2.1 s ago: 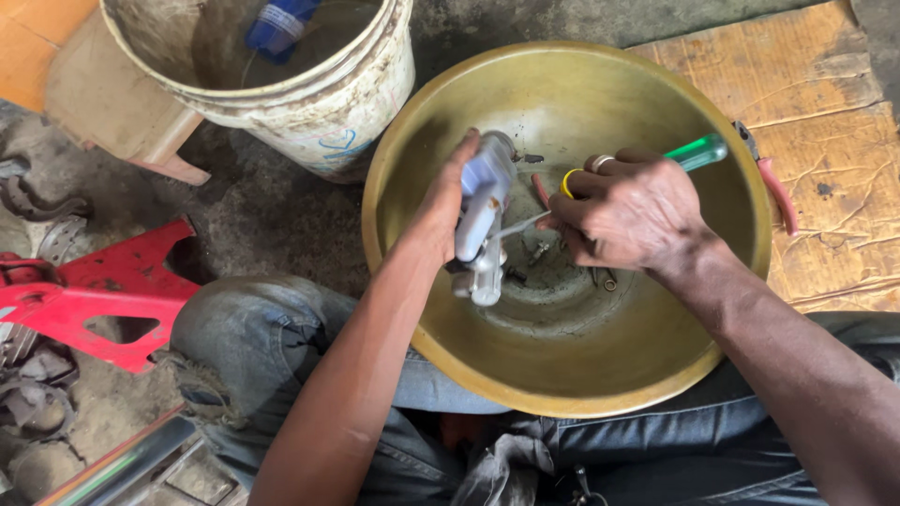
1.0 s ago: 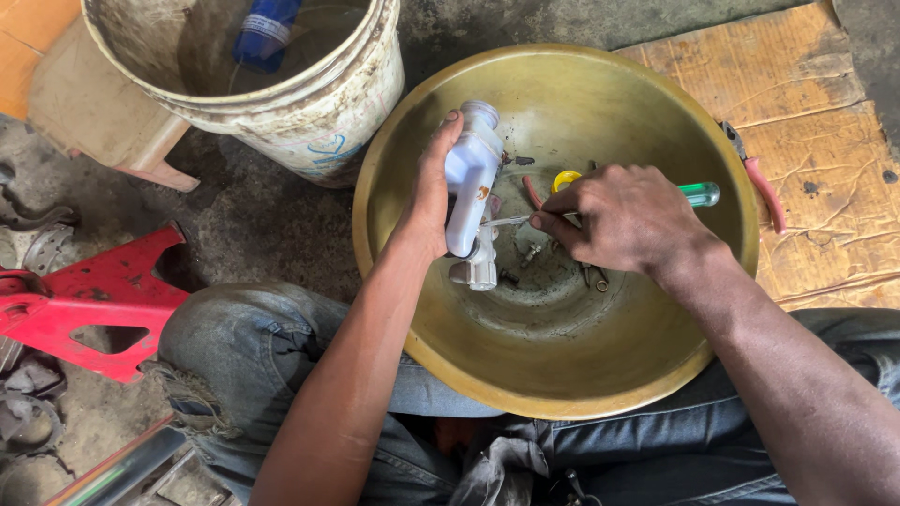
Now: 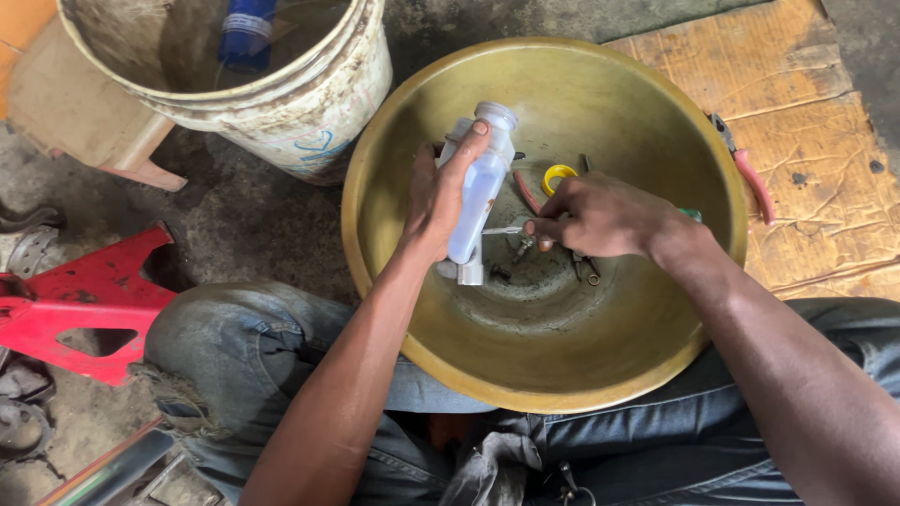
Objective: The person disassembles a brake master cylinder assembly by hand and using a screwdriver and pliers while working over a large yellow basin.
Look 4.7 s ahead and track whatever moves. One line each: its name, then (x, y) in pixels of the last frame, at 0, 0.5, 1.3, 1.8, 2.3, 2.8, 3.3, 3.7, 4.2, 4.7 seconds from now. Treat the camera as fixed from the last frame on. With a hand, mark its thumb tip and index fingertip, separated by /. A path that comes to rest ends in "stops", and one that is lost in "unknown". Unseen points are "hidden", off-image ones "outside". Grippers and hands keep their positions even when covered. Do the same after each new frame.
large green-handled screwdriver: (685, 216) (649, 188) (651, 184) (648, 240) (649, 226) (650, 212) (659, 246) (631, 265) (655, 211) (650, 239)
left hand: (476, 131)/(451, 142) (471, 125)/(477, 158) (479, 131)/(481, 156) (485, 132)/(438, 145) (479, 133)/(467, 142) (473, 122)/(425, 146) (489, 137)/(468, 128) (489, 137)/(475, 129) (472, 115)/(481, 147) (503, 126)/(469, 137)
right hand: (527, 227)/(546, 242) (526, 233)/(532, 228) (518, 228)/(544, 236) (509, 238)/(532, 249) (517, 222)/(532, 254) (510, 236)/(535, 230) (506, 228)/(534, 248) (502, 228)/(512, 254) (543, 237)/(524, 216) (507, 231)/(496, 226)

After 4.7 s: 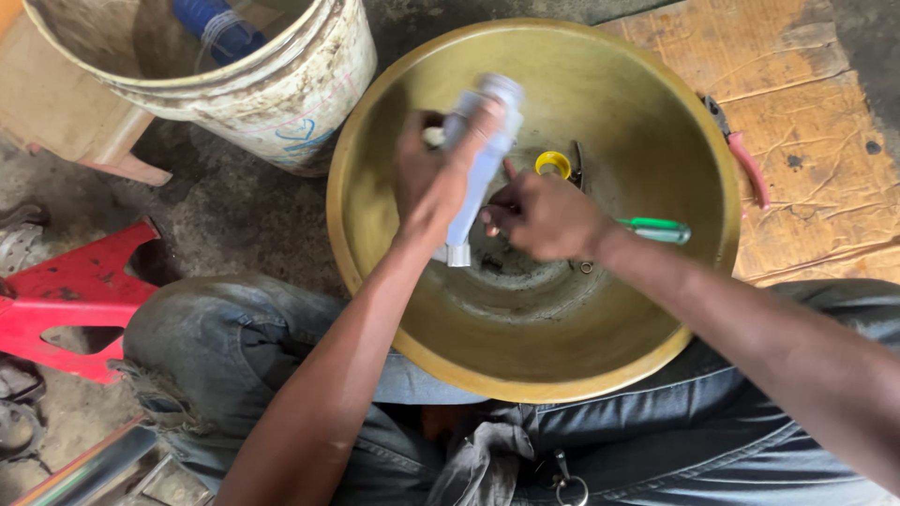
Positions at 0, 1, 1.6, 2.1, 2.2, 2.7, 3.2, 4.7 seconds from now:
translucent plastic fluid reservoir: (480, 155) (470, 163) (471, 167) (458, 158) (460, 158) (458, 155) (469, 151) (463, 179)
metal master cylinder body: (458, 252) (470, 260) (478, 259) (478, 247) (482, 247) (492, 228) (512, 219) (603, 212)
large green-handled screwdriver: (644, 228) (661, 195) (652, 158) (634, 188) (627, 201) (594, 266) stops
left hand: (491, 114)/(458, 127) (456, 100)/(479, 121) (458, 109)/(476, 130) (432, 99)/(467, 127) (430, 103)/(465, 127) (422, 104)/(496, 147) (498, 151)/(476, 140) (456, 138)/(459, 140)
right hand: (499, 222)/(488, 218) (514, 233)/(495, 207) (519, 239)/(496, 222) (508, 213)/(491, 195) (493, 215)/(487, 196) (505, 151)/(507, 170) (507, 163)/(523, 162) (624, 129)/(621, 111)

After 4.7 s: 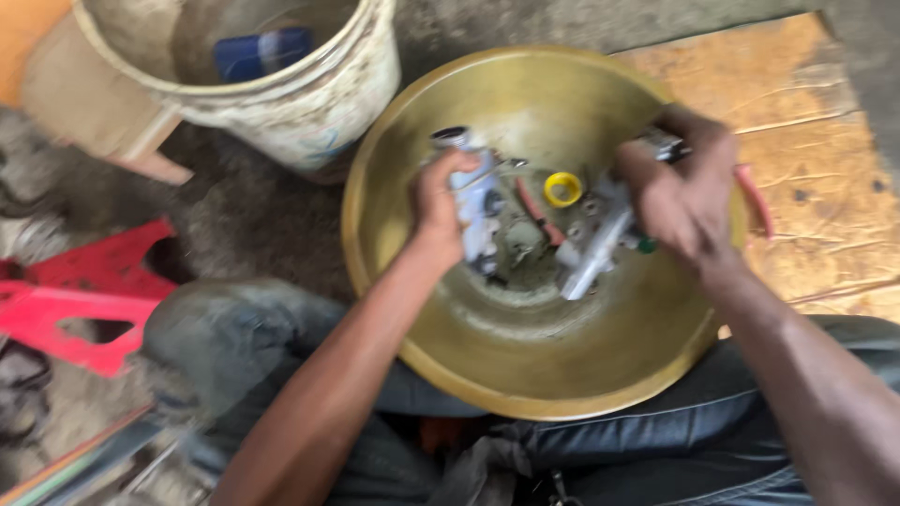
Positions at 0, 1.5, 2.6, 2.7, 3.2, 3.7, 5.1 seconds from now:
translucent plastic fluid reservoir: (472, 194) hidden (464, 158) stops
metal master cylinder body: (607, 232) (477, 182) (459, 203) (457, 205) (446, 199) (447, 206) (437, 201)
large green-handled screwdriver: (643, 243) (523, 225) (607, 189) (596, 195) (540, 244) (582, 196) (535, 274)
left hand: (468, 154)/(471, 157) (452, 138)/(474, 151) (475, 154)/(479, 173) (465, 148)/(469, 175) (437, 145)/(451, 170) (425, 153)/(451, 166) (403, 144)/(419, 153)
right hand: (630, 154)/(627, 136) (524, 175)/(499, 191) (584, 194)/(574, 183) (574, 203)/(562, 190) (518, 245)/(515, 226) (564, 193)/(565, 177) (527, 281)/(532, 274)

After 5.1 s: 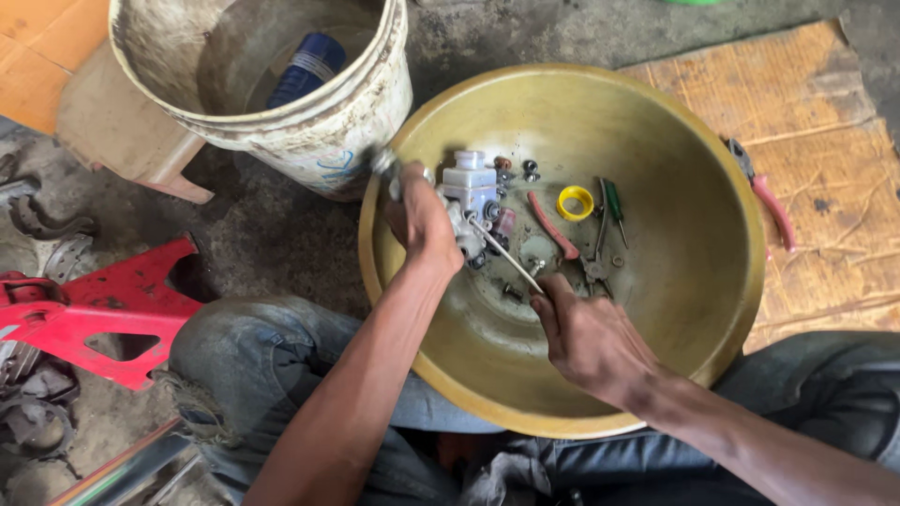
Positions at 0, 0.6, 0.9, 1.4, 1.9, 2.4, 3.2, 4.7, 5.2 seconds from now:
metal master cylinder body: (447, 219) (462, 174) (492, 193) (473, 182) (497, 226) (496, 234) (526, 225) (537, 238) (587, 195)
large green-handled screwdriver: (546, 292) (636, 228) (639, 222) (625, 230) (548, 299) stops
small green-handled screwdriver: (613, 202) (613, 202) (613, 202) (613, 202) (613, 202) (614, 184) (579, 184) hidden (474, 291)
left hand: (413, 164)/(429, 172) (479, 181)/(470, 186) (499, 225)/(482, 168) (499, 192)/(491, 178) (502, 188)/(521, 188) (490, 184)/(501, 200) (535, 243)/(536, 208) (521, 242)/(551, 221) (528, 230)/(530, 189)
right hand: (537, 299)/(542, 291) (612, 236)/(617, 220) (615, 230)/(621, 214) (600, 232)/(607, 220) (605, 211)/(619, 182) (604, 199)/(613, 175) (566, 203)/(563, 178) (595, 185)/(601, 175) (593, 165)/(614, 128)

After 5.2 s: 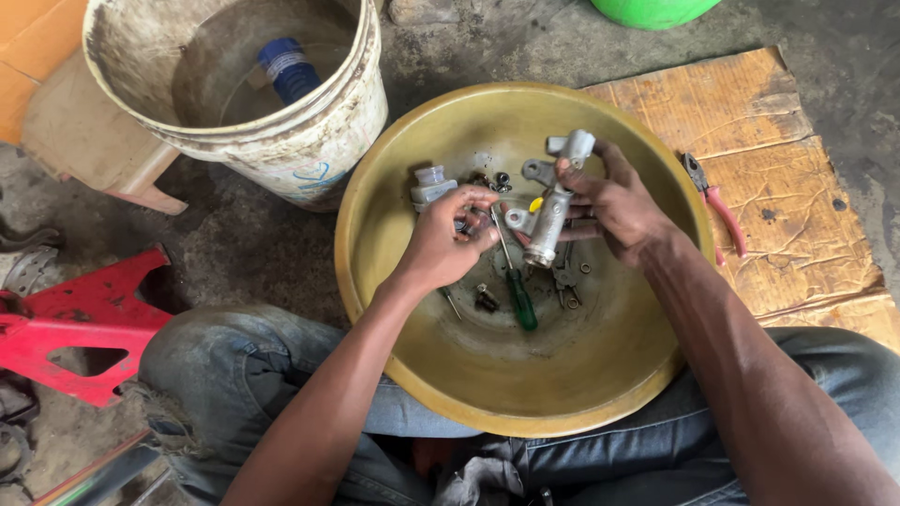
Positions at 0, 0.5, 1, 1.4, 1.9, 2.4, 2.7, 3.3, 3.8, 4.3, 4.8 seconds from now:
metal master cylinder body: (554, 204) (589, 188) (611, 169) (618, 151) (577, 187) (557, 192) (599, 142) (568, 156) (605, 130) (595, 163) (570, 174)
red-handled circlip pliers: (558, 278) (558, 278) (574, 275) (515, 219) (488, 238) (479, 218) (472, 223) (471, 230) (469, 224) (481, 233) (478, 239)
left hand: (499, 237)/(500, 198) (509, 246)/(519, 233) (530, 286)/(538, 271) (448, 234)/(477, 198) (462, 243)/(439, 234) (448, 230)/(449, 211) (469, 229)/(432, 243) (479, 234)/(453, 238) (469, 230)/(428, 238) (491, 244)/(468, 231) (487, 243)/(452, 243)
right hand: (558, 174)/(578, 141) (566, 180)/(607, 109) (586, 156)/(636, 85) (609, 123)/(658, 70) (559, 185)/(606, 107) (530, 201)/(571, 107) (551, 181)/(617, 111) (533, 174)/(590, 91) (567, 171)/(669, 87) (561, 178)/(593, 127) (542, 196)/(600, 117)

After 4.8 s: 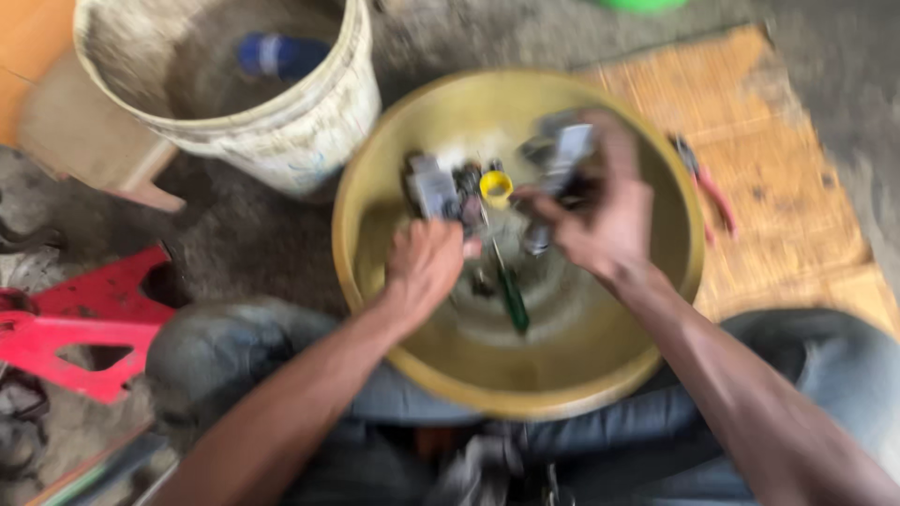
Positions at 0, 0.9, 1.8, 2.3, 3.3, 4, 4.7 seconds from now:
metal master cylinder body: (558, 176) (614, 111) (626, 164) (605, 191) (577, 185) stops
red-handled circlip pliers: (471, 242) (477, 248) (496, 251) (472, 243) (489, 310) stops
left hand: (482, 247)/(448, 248) (485, 254)/(452, 255) (503, 258)/(464, 259) (476, 248)/(436, 254) (535, 256)/(525, 245) (535, 250)/(520, 244) (533, 244)/(520, 236)
right hand: (532, 198)/(585, 120) (569, 139)/(661, 51) (563, 172)/(651, 83) (620, 157)/(619, 139) (570, 167)/(623, 128) (579, 162)/(620, 129) (583, 155)/(628, 132)

